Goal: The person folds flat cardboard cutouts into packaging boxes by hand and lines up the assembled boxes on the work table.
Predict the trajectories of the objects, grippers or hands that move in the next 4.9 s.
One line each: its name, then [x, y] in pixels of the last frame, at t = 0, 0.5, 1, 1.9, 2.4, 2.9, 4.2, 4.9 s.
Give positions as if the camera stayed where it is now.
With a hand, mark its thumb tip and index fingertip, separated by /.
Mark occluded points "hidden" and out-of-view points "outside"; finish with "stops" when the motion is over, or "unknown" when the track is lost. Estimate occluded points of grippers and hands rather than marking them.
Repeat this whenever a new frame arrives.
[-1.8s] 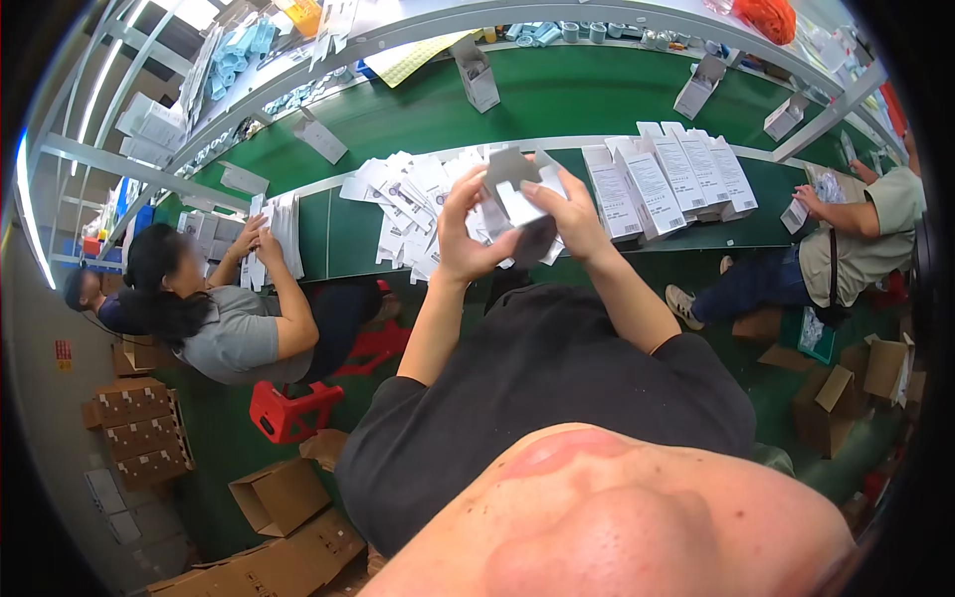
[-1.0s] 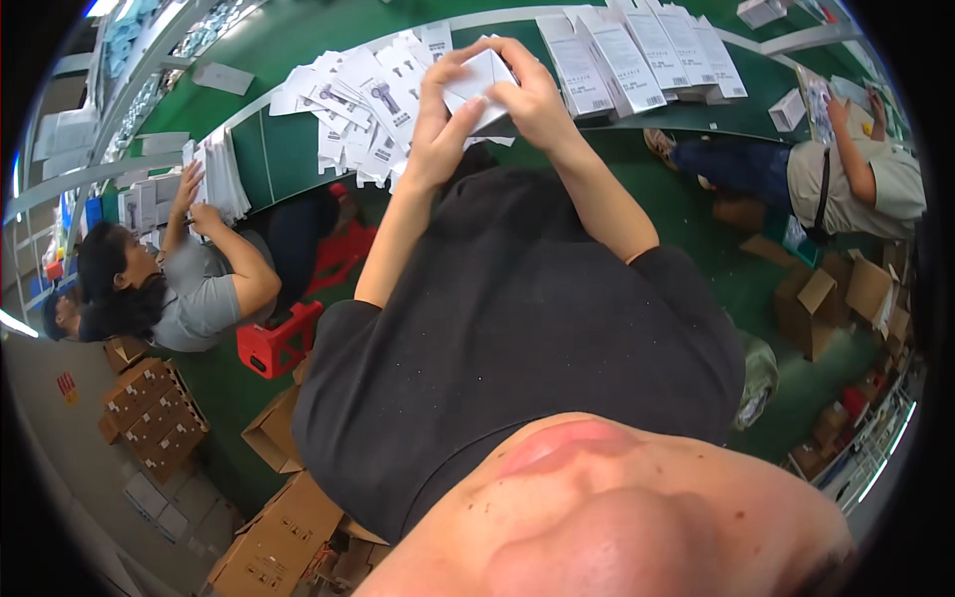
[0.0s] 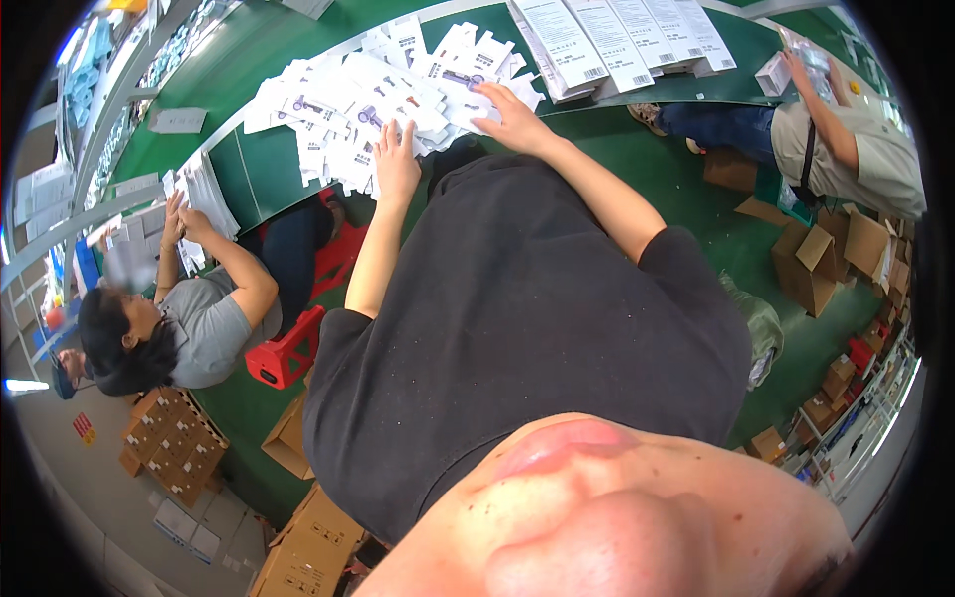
white cardboard packaging box: [561, 42] [570, 31] [637, 28] [664, 24] stops
row of white assembled boxes: [642, 37] [650, 35] [693, 35] [709, 32] stops
white cardboard packaging box: hidden [369, 105] [388, 105] [450, 120] [449, 105] [454, 92] [596, 34] [601, 42]
white cardboard packaging box: hidden hidden hidden hidden hidden hidden [389, 109] [481, 102]
left hand: [407, 154]/[411, 122] [402, 161]/[407, 127] [412, 161]/[415, 126] [413, 158]/[425, 122] [465, 143]/[408, 63] [456, 84]/[440, 46] [413, 148]/[409, 120] [437, 146]/[446, 114]
right hand: [477, 122]/[475, 92] [506, 50]/[534, 27] [561, 35]/[592, 22] [450, 161]/[422, 78] [472, 127]/[455, 56] [470, 81]/[447, 48] [585, 68]/[592, 48] [468, 151]/[445, 80]

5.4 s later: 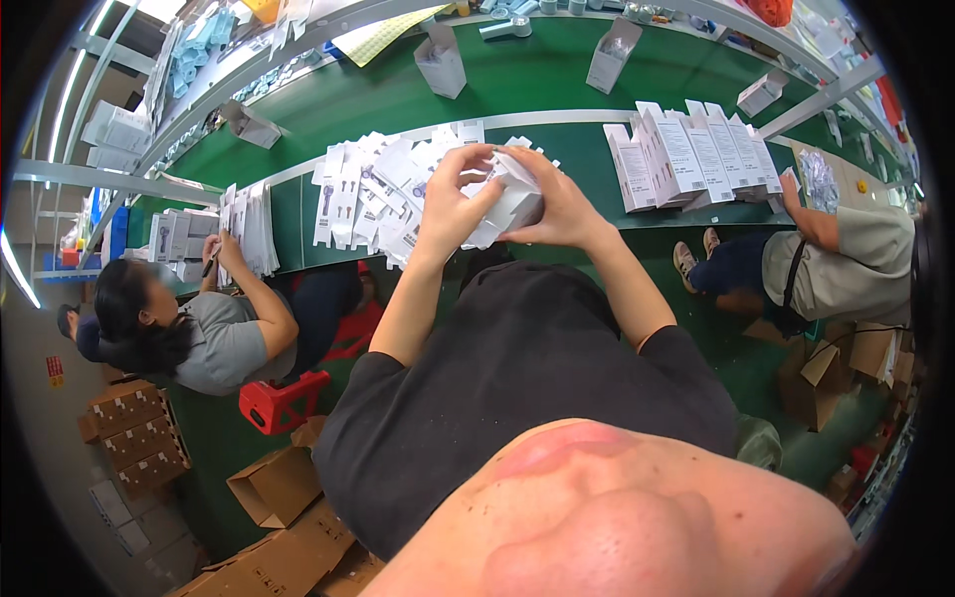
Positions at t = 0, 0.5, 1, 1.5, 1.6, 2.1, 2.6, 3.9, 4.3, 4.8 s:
white cardboard packaging box: [501, 197] [519, 185] [531, 178] [516, 174] [519, 169] [529, 186] [548, 192] [617, 181] stops
white cardboard packaging box: hidden hidden hidden hidden hidden hidden hidden [466, 184] [492, 208] [518, 194]
left hand: [501, 185]/[494, 153] [502, 205]/[506, 191] [496, 193]/[488, 184] [518, 196]/[495, 130] [516, 183]/[489, 127] [522, 188]/[533, 161] [547, 219]/[544, 182] [460, 243]/[469, 217] [450, 231]/[448, 200] [479, 246]/[468, 194]
right hand: [513, 242]/[506, 158] [509, 223]/[518, 146] [510, 206]/[536, 146] [528, 192]/[532, 131] [532, 177]/[528, 134] [540, 186]/[531, 151] [562, 198]/[555, 164] [535, 235]/[540, 204] [482, 249]/[471, 189] [510, 209]/[506, 164]

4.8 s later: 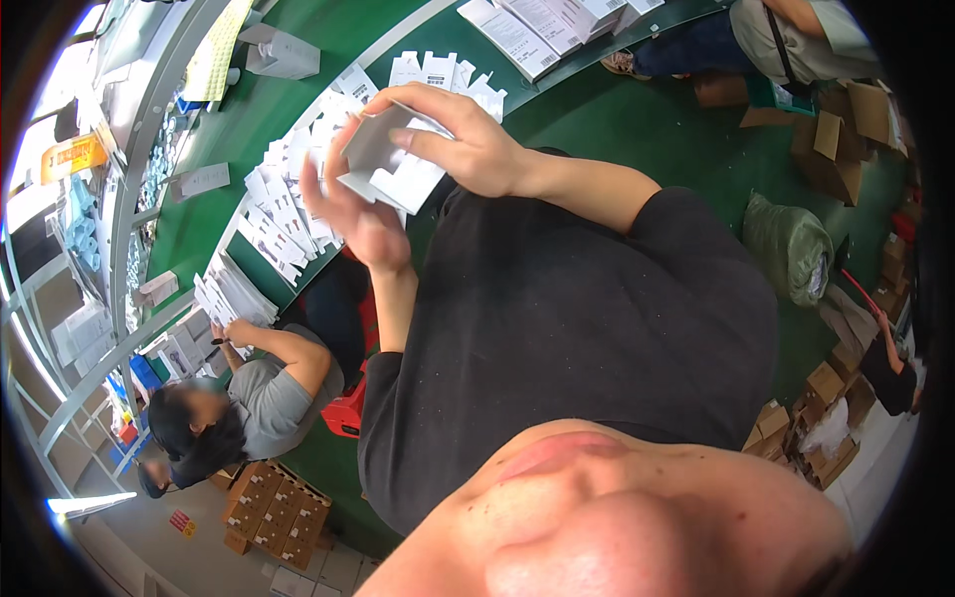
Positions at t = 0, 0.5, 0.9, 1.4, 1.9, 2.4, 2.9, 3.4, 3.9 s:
white cardboard packaging box: [392, 157] [400, 145] [405, 152] [446, 164] [571, 69] [482, 72] [503, 62] stops
white cardboard packaging box: hidden hidden hidden hidden [433, 103] [419, 117] [434, 145] [406, 108] [433, 134]
left hand: [404, 215]/[353, 181] [399, 166]/[408, 139] [434, 171]/[373, 123] [483, 173]/[404, 130] [506, 120]/[502, 83] [480, 128]/[483, 96] [383, 130]/[380, 95] [394, 145]/[370, 130] [443, 181]/[422, 150]
right hand: [408, 161]/[373, 119] [415, 138]/[376, 112] [434, 144]/[391, 115] [448, 184]/[427, 125] [569, 96]/[597, 54] [506, 118]/[504, 78] [472, 134]/[441, 75] [425, 72]/[408, 69] [445, 158]/[403, 107]

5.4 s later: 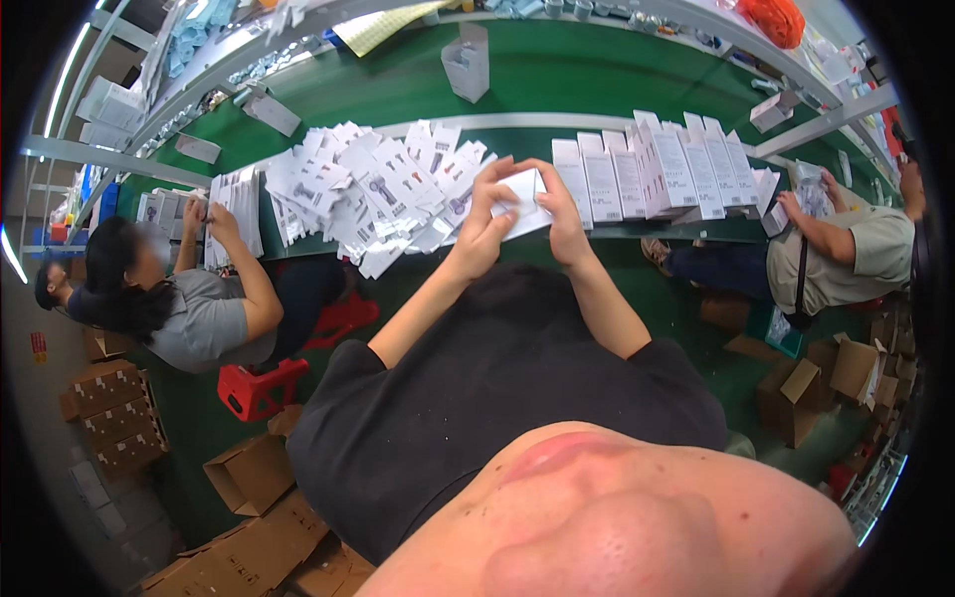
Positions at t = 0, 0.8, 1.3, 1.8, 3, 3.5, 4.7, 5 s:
white cardboard packaging box: [521, 203] [554, 173] [645, 199] stops
white cardboard packaging box: hidden hidden [408, 217] [478, 215] [534, 207] [530, 223] [613, 190] [613, 190]
left hand: [509, 213]/[515, 187] [465, 206]/[449, 168] [413, 255]/[419, 225] [444, 248]/[445, 214] [523, 216]/[530, 206] [520, 248]/[519, 192] [438, 254]/[447, 220] [447, 220]/[441, 164]
right hand: [539, 204]/[523, 169] [562, 215]/[583, 183] [573, 210]/[583, 199] [472, 261]/[462, 202] [547, 213]/[533, 174] [528, 228]/[528, 192] [477, 259]/[473, 183] [479, 259]/[491, 181]

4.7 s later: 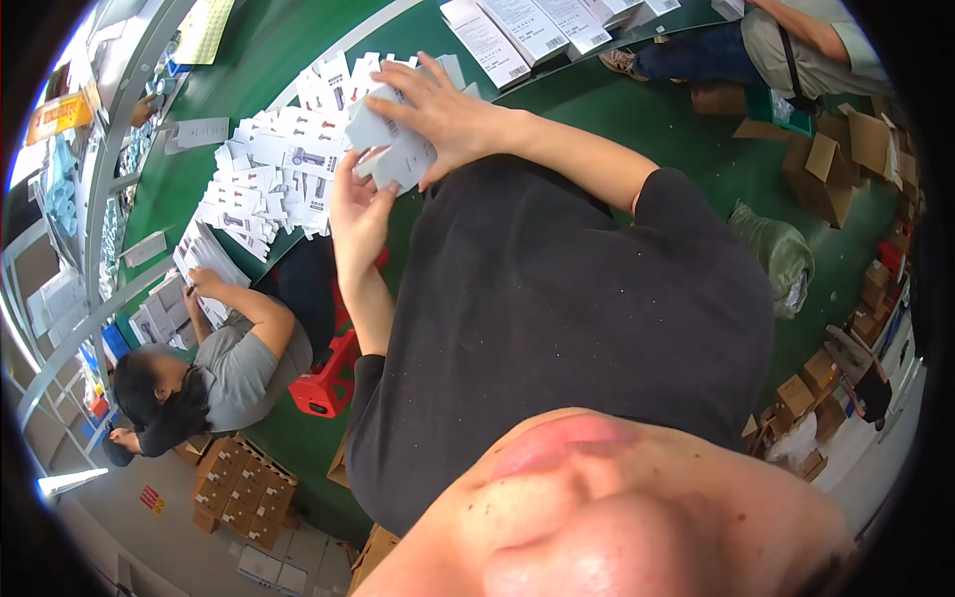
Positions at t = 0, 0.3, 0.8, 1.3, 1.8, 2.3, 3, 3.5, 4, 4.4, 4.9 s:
white cardboard packaging box: [400, 134] [386, 132] [403, 114] [421, 108] [427, 69] [477, 40] stops
white cardboard packaging box: hidden hidden hidden hidden hidden [347, 155] [391, 136] [366, 103] [390, 101] [392, 115] outside
left hand: [382, 190]/[370, 153] [361, 160]/[324, 111] [404, 118]/[372, 78] [427, 128]/[406, 85] [419, 126]/[370, 96] [387, 193]/[379, 165] [372, 161]/[355, 137] [381, 133]/[314, 83] [386, 112]/[376, 88] [399, 134]/[375, 98] [382, 166]/[344, 144]
right hand: [425, 169]/[370, 105] [419, 176]/[377, 96] [409, 112]/[386, 87] [421, 106]/[398, 79] [452, 119]/[446, 75] [466, 111]/[460, 92] [417, 171]/[361, 119] [383, 88]/[353, 50] [406, 88]/[371, 59] [408, 106]/[383, 70] [543, 51]/[552, 22]

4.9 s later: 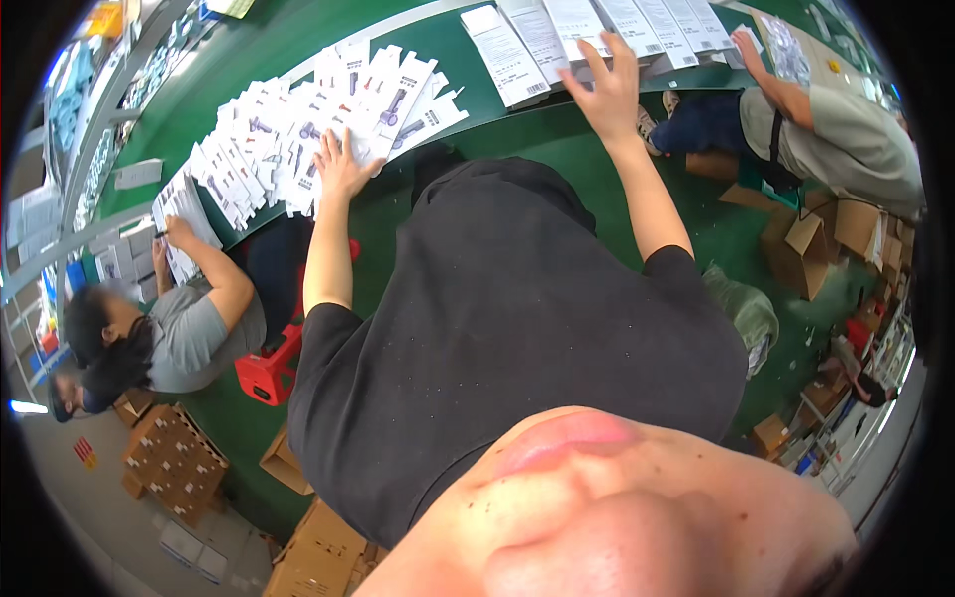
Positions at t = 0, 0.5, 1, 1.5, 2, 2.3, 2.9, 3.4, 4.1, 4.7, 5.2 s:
white cardboard packaging box: [373, 116] [381, 102] [366, 131] [414, 98] [413, 117] [393, 121] [420, 106] [490, 57] [543, 48] stops
white cardboard packaging box: hidden hidden hidden hidden hidden hidden hidden [339, 121] [374, 137] [367, 145] [330, 149]
left hand: [376, 157]/[344, 128] [361, 168]/[358, 129] [336, 159]/[287, 108] [399, 106]/[372, 63] [411, 132]/[369, 82] [389, 114]/[382, 80] [419, 129]/[411, 81] [358, 149]/[324, 121] [322, 160]/[314, 145] [341, 195]/[338, 150] [310, 167]/[297, 102]
right hand: [560, 77]/[575, 51] [437, 149]/[433, 108] [395, 171]/[376, 98] [432, 84]/[416, 52] [414, 106]/[391, 81] [410, 107]/[388, 77] [427, 96]/[411, 66] [480, 91]/[481, 47] [410, 159]/[378, 114] [382, 188]/[333, 128] [343, 176]/[355, 94]

